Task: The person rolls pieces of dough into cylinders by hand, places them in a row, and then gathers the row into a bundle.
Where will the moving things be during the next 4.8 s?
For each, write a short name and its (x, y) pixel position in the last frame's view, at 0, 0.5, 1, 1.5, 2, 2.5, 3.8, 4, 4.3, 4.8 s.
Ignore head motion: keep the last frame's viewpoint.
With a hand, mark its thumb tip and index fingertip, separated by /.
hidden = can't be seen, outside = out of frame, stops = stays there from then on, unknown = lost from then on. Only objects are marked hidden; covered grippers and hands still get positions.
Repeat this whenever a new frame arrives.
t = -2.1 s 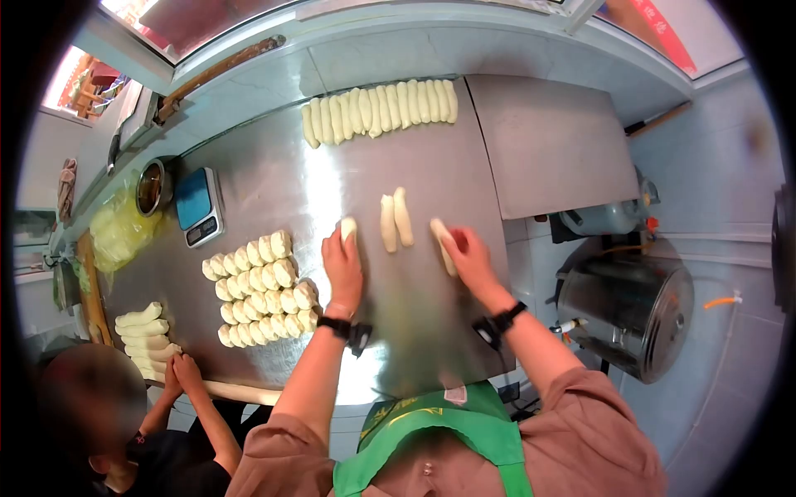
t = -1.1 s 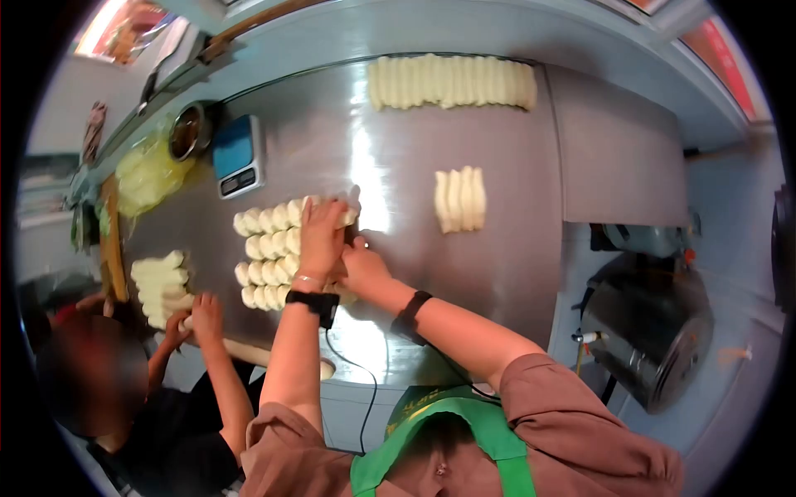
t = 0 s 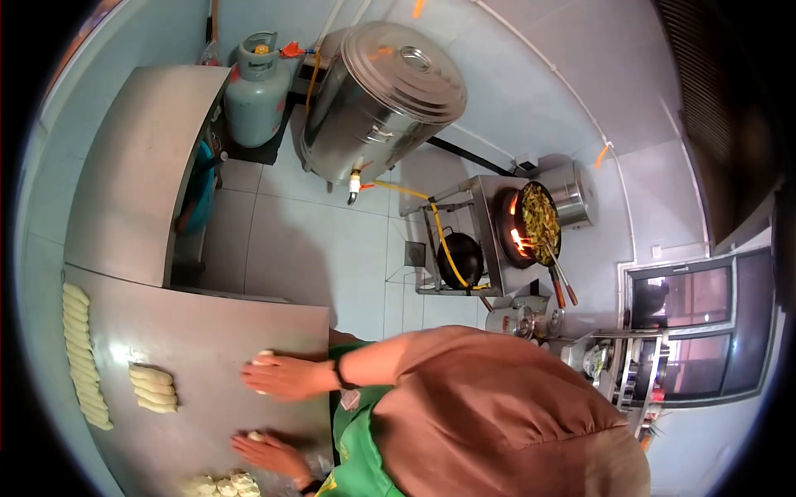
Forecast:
bundle of dough cylinders: (154, 389) (154, 389) (154, 389) (154, 389) (151, 389) (124, 455) (109, 447) stops
dough piece: (157, 405) (157, 405) (157, 405) (157, 405) (150, 401) (126, 466) (110, 459) hidden hidden hidden
dough piece: (152, 374) (152, 374) (152, 374) (152, 374) (147, 377) (118, 448) (100, 436) hidden hidden hidden
dough piece: (254, 441) (252, 443) (245, 438) (158, 412) (156, 406) (130, 469) (119, 466) (112, 453) (112, 455) (118, 464)
dough piece: (262, 370) (265, 361) (275, 363) (157, 350) (151, 359) (117, 429) (104, 421) stops
left hand: (259, 431)/(233, 432) (261, 429)/(231, 429) (248, 440)/(228, 438) (155, 406)/(148, 416) (147, 396)/(150, 408) (119, 463)/(121, 462) (118, 467)/(119, 472) (109, 458)/(105, 460) (109, 447)/(100, 452) outside
right hand: (273, 395)/(244, 377) (262, 386)/(237, 373) (280, 373)/(260, 371) (146, 362)/(134, 348) (147, 380)/(130, 361) (114, 451)/(100, 439) (126, 462)/(114, 464) (123, 452)/(110, 453) (130, 447)/(116, 451) (200, 467)/(196, 459)

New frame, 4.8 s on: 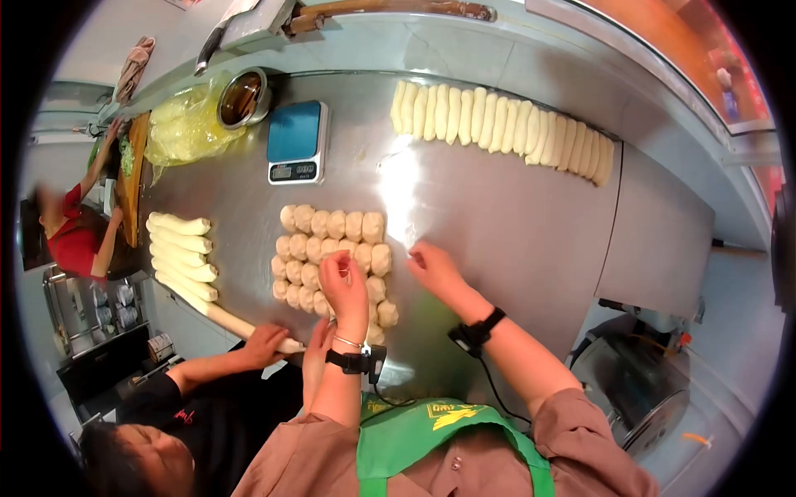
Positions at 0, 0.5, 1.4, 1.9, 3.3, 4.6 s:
dough piece: (376, 290) (388, 314) (429, 346) (433, 337) (497, 264) (497, 264)
dough piece: (382, 258) (464, 273) (510, 345) (508, 335) (513, 264) (513, 268)
dough piece: hidden hidden hidden hidden (376, 292) (434, 323)
left hand: (354, 259)/(347, 252) (402, 315)/(386, 304) (455, 359)/(460, 329) (450, 361)/(458, 333) (468, 294)/(461, 277) (449, 337)/(452, 305)
right hand: (405, 261)/(410, 253) (462, 284)/(462, 266) (489, 350)/(502, 326) (488, 351)/(495, 329) (510, 275)/(518, 264) (507, 341)/(528, 317)

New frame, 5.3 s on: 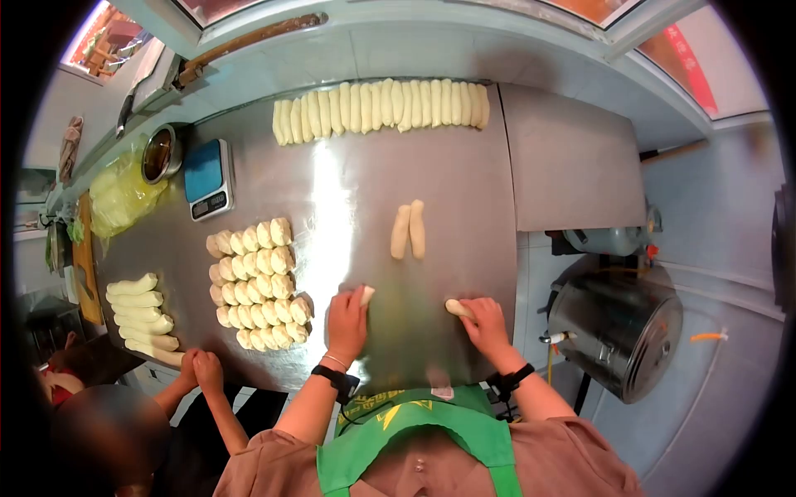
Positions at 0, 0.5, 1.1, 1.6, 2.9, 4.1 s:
dough piece: (399, 231) (399, 231) (294, 169) (252, 133) stops
dough piece: (418, 229) (418, 229) (304, 166) (260, 132) stops
dough piece: (361, 299) (391, 228) (283, 175) (243, 134) stops
dough piece: (463, 309) (431, 227) (316, 166) (268, 131) stops
left hand: (364, 304)/(362, 282) (405, 238)/(384, 215) (288, 173)/(280, 169) (252, 131)/(234, 123) (255, 143)/(242, 123) (383, 323)/(376, 296)
right hand: (463, 316)/(463, 298) (434, 227)/(444, 208) (302, 185)/(311, 159) (319, 178)/(306, 158) (338, 192)/(327, 173) (418, 298)/(408, 278)

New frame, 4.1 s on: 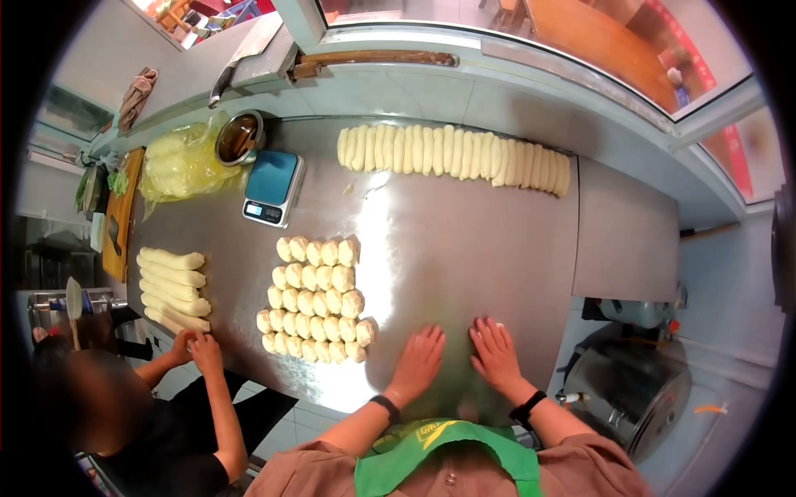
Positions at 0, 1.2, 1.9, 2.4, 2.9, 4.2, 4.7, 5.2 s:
dough piece: (423, 348) (445, 316) (480, 289) (480, 289) (480, 289) (482, 284) (516, 237) (556, 155)
dough piece: (491, 335) (487, 324) (492, 292) (492, 292) (492, 292) (494, 286) (527, 240) (565, 158)
dough piece: hidden hidden hidden (402, 356) (427, 298) (472, 280) (508, 237) (550, 152)
dough piece: hidden hidden hidden (425, 339) (524, 307) (502, 285) (533, 244) (570, 161)
left hand: (441, 358)/(443, 332) (448, 325)/(449, 304) (396, 326)/(387, 320) (401, 364)/(404, 348) (457, 277)/(447, 246) (479, 292)/(468, 269) (523, 243)/(503, 227) (557, 163)/(550, 142)
right hand: (477, 341)/(474, 321) (485, 330)/(487, 315) (437, 312)/(443, 300) (425, 346)/(424, 331) (520, 275)/(541, 256) (494, 290)/(509, 270) (527, 251)/(531, 234) (562, 167)/(570, 152)

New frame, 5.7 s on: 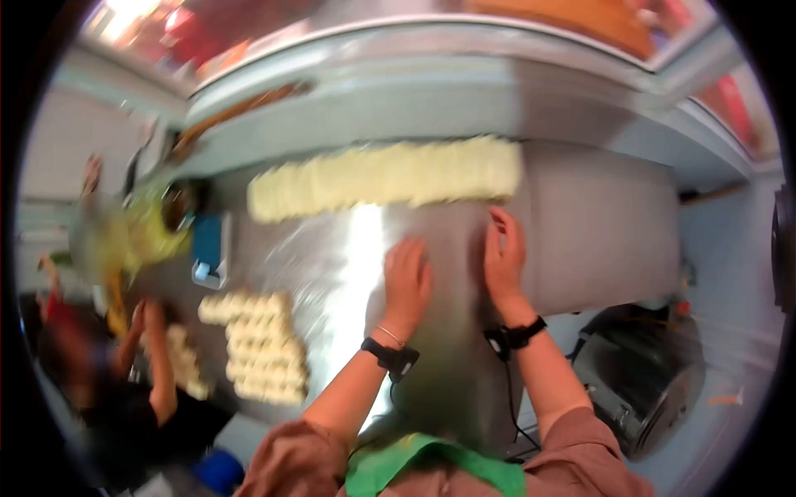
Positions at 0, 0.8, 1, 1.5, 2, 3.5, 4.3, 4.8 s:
dough piece: hidden (309, 340) (346, 377) (357, 371) (364, 365) (402, 301) stops
dough piece: hidden (318, 299) (422, 355) (435, 364) (435, 360) (417, 302) stops
dough piece: hidden hidden hidden hidden hidden (314, 375) (355, 388) (356, 382)
dough piece: hidden hidden hidden hidden hidden (331, 363) (459, 395) (464, 396)
left hand: (426, 260)/(424, 238) (302, 348)/(301, 336) (352, 389)/(352, 373) (381, 391)/(375, 363) (379, 374)/(372, 348) (327, 384)/(324, 372) (380, 396)/(372, 368) (370, 391)/(368, 371)
right hand: (490, 223)/(492, 209) (313, 312)/(308, 294) (410, 372)/(395, 353) (409, 379)/(414, 355) (416, 369)/(414, 350) (339, 365)/(334, 349) (438, 393)/(450, 369) (457, 402)/(459, 384)

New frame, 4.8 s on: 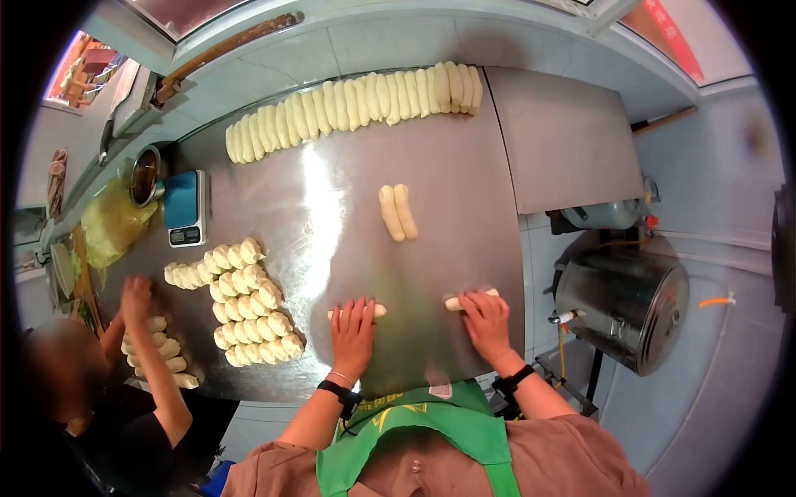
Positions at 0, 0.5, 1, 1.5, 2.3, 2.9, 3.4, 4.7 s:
dough piece: (391, 212) (391, 212) (390, 192) (411, 69) (403, 85) stops
dough piece: (405, 211) (405, 211) (401, 193) (420, 69) (413, 85) stops
dough piece: (357, 312) (376, 208) (379, 190) (402, 70) (393, 86) stops
dough piece: (471, 299) (421, 208) (412, 188) (430, 67) (424, 84) stops
dough piece: hidden hidden hidden hidden hidden (296, 298) (302, 238) (344, 305)
dough piece: hidden hidden hidden hidden hidden (280, 244) (360, 214) (405, 283)
left hand: (372, 322)/(368, 296) (380, 213)/(369, 197) (387, 188)/(373, 172) (411, 78)/(401, 57) (301, 282)/(294, 270) (311, 307)/(307, 291) (324, 219)/(300, 193) (347, 311)/(338, 290)
right hand: (464, 313)/(463, 290) (421, 203)/(430, 185) (406, 190)/(409, 168) (417, 83)/(422, 59) (363, 249)/(360, 244) (277, 253)/(271, 239) (339, 197)/(341, 164) (408, 290)/(398, 271)

